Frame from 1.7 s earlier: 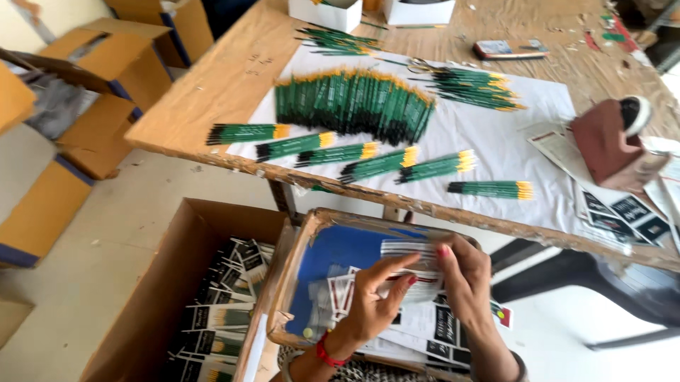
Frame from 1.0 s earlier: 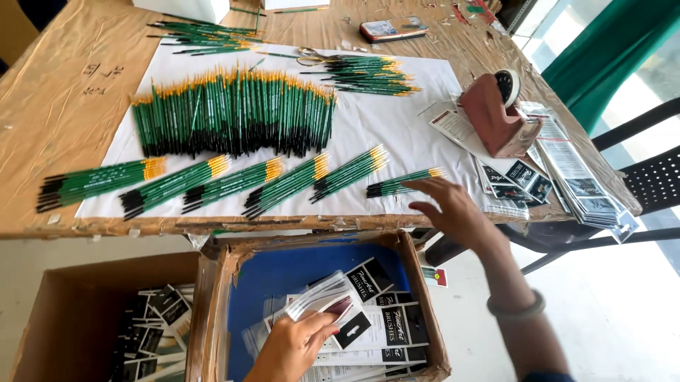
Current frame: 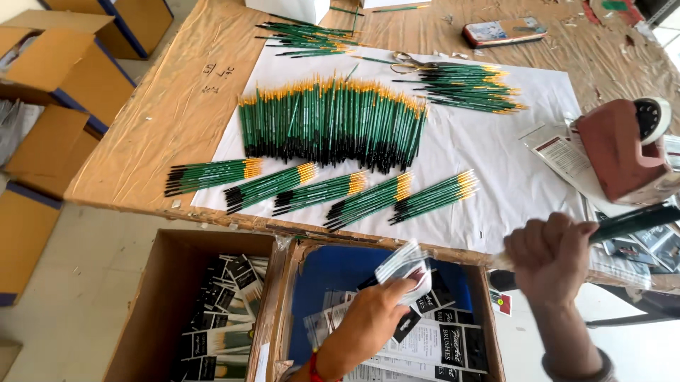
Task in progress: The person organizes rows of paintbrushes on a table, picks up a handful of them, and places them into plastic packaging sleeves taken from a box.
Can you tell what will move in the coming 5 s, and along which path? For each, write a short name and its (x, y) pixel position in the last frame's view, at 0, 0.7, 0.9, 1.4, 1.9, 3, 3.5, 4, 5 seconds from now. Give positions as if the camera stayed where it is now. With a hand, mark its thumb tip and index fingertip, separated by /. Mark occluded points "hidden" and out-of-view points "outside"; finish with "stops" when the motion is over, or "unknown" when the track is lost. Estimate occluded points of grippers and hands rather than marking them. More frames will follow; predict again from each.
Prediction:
bundle of green paintbrushes: (600, 230) (449, 275) hidden hidden hidden hidden hidden hidden hidden
bundle of green paintbrushes: (433, 197) (433, 197) (433, 197) (433, 197) (433, 197) (444, 203) (497, 260) hidden hidden
printed plastic brush sleeve: (406, 281) (428, 255) (436, 261) (428, 298) hidden hidden hidden hidden hidden
printed plastic brush sleeve: hidden hidden hidden (386, 247) (409, 290) (409, 294) (402, 254) (411, 252) hidden
left hand: (414, 306)/(415, 280) (437, 291)/(438, 278) (431, 285)/(427, 278) (397, 300)/(398, 278) (428, 313)/(433, 280) (417, 323)/(410, 314) (399, 278)/(415, 266) (419, 281)/(404, 280) (396, 310)/(404, 290)
right hand: (595, 226)/(557, 259) (458, 245)/(446, 259) (500, 293)/(516, 255) (434, 311)/(433, 293) (444, 280)/(428, 282) (445, 206)/(445, 200) (491, 254)/(471, 271) (487, 249)/(468, 241) (407, 269)/(408, 288)

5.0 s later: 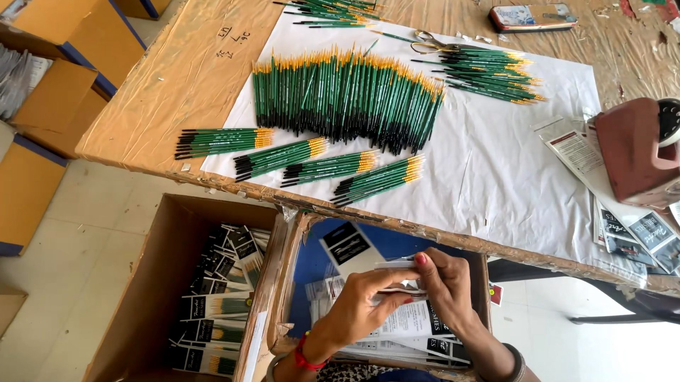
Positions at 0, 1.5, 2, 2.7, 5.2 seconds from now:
bundle of green paintbrushes: (378, 181) (540, 211) (449, 242) hidden hidden
printed plastic brush sleeve: (377, 271) (402, 245) (439, 270) (397, 280) (420, 341)
left hand: (409, 298)/(418, 279) (397, 274)/(399, 262) (410, 266)/(413, 250) (374, 271)/(361, 241) outside/(281, 380)
right hand: (420, 258)/(419, 277) (521, 200)/(508, 225) (445, 221)/(444, 219) (430, 306)/(417, 274) unknown

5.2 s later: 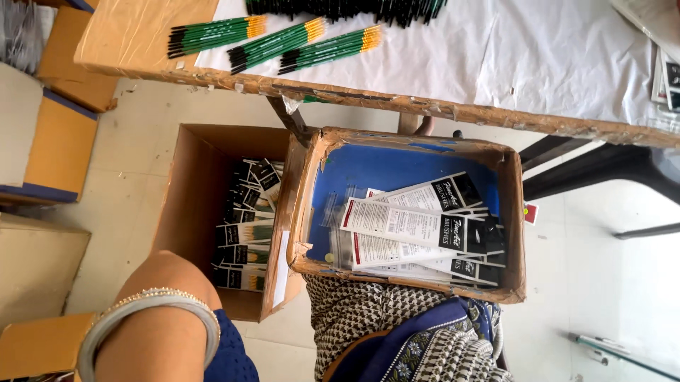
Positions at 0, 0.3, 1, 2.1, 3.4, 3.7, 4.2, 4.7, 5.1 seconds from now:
printed plastic brush sleeve: hidden hidden hidden outside outside outside outside outside (492, 243)
blue tray with taped brown rim: (407, 215) (407, 215) (397, 238) (396, 231) stops
left hand: (226, 278)/(186, 235) (251, 262)/(222, 223) (298, 223)/(290, 209) (582, 183)/(595, 176) outside outside outside outside (423, 228)/(457, 178)

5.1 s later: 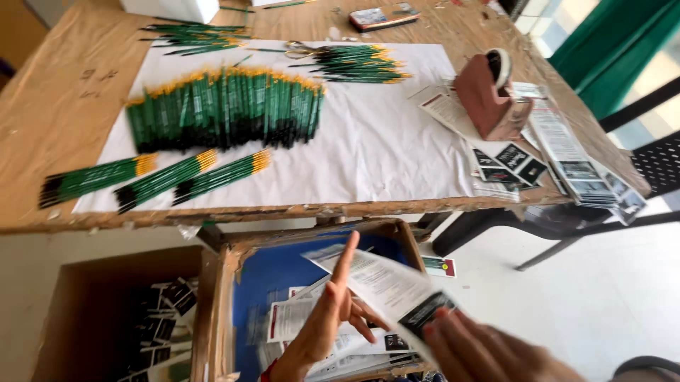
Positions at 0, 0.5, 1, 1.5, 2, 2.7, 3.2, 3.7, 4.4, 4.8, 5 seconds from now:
bundle of green paintbrushes: (222, 176) (222, 176) (222, 176) (222, 176) (226, 182) (403, 179) hidden hidden hidden hidden hidden
bundle of green paintbrushes: (166, 180) (166, 180) (166, 180) (166, 180) (166, 180) (166, 180) (166, 180) (166, 180) (166, 180) (166, 180) (193, 167)
printed plastic brush sleeve: (388, 289) (264, 290) (272, 314) (284, 314) (289, 308) (325, 234) (309, 218) (321, 222) hidden hidden hidden
printed plastic brush sleeve: hidden hidden hidden hidden hidden hidden hidden (259, 263) (274, 253) (252, 240) (234, 236)
left hand: (329, 289)/(356, 239) (294, 318)/(289, 291) (284, 285)/(269, 257) (282, 299)/(282, 287) (280, 294)/(280, 280) (325, 232)/(327, 207) (317, 230)/(308, 223) (269, 243)/(263, 223) (285, 268)/(280, 253) (277, 272)/(275, 261) (269, 268)/(267, 258)
right hand: (471, 352)/(439, 324) (309, 316)/(306, 291) (287, 244)/(287, 253) (236, 179)/(233, 157) (237, 185)/(235, 177) (402, 166)/(377, 192) (398, 181)/(367, 180) (382, 246)/(383, 239) (285, 203)/(296, 222) (195, 165)/(182, 142) (208, 173)/(198, 156)

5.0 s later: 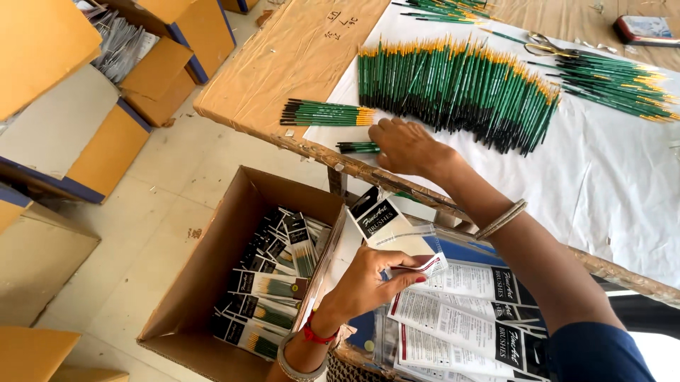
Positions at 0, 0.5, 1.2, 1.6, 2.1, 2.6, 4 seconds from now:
bundle of green paintbrushes: (372, 147) (599, 187) outside outside hidden hidden hidden
printed plastic brush sleeve: (398, 233) (433, 244) (508, 257) (514, 254) (512, 267) (451, 284) hidden
left hand: (424, 281)/(422, 269) (455, 289)/(458, 273) (520, 283)/(511, 275) (531, 255)/(533, 245) (533, 251)/(530, 239) (489, 233)/(478, 209) outside
right hand: (381, 157)/(378, 139) (572, 176)/(560, 202) (625, 192)/(614, 196) (628, 207)/(577, 215) (532, 233)/(527, 222) (486, 313)/(477, 281) outside

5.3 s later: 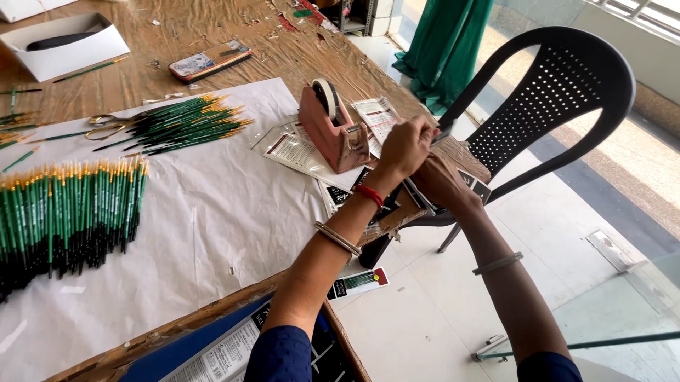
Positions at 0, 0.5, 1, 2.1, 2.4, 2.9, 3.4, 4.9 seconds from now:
printed plastic brush sleeve: (388, 129) (447, 160) (349, 293) outside outside outside outside (154, 366)
left hand: (436, 126)/(431, 133) (460, 173)/(462, 168) (348, 378)/(364, 365) outside outside outside outside outside
right hand: (415, 174)/(417, 179) (418, 170)/(415, 168) (376, 254)/(359, 221) outside outside outside unknown

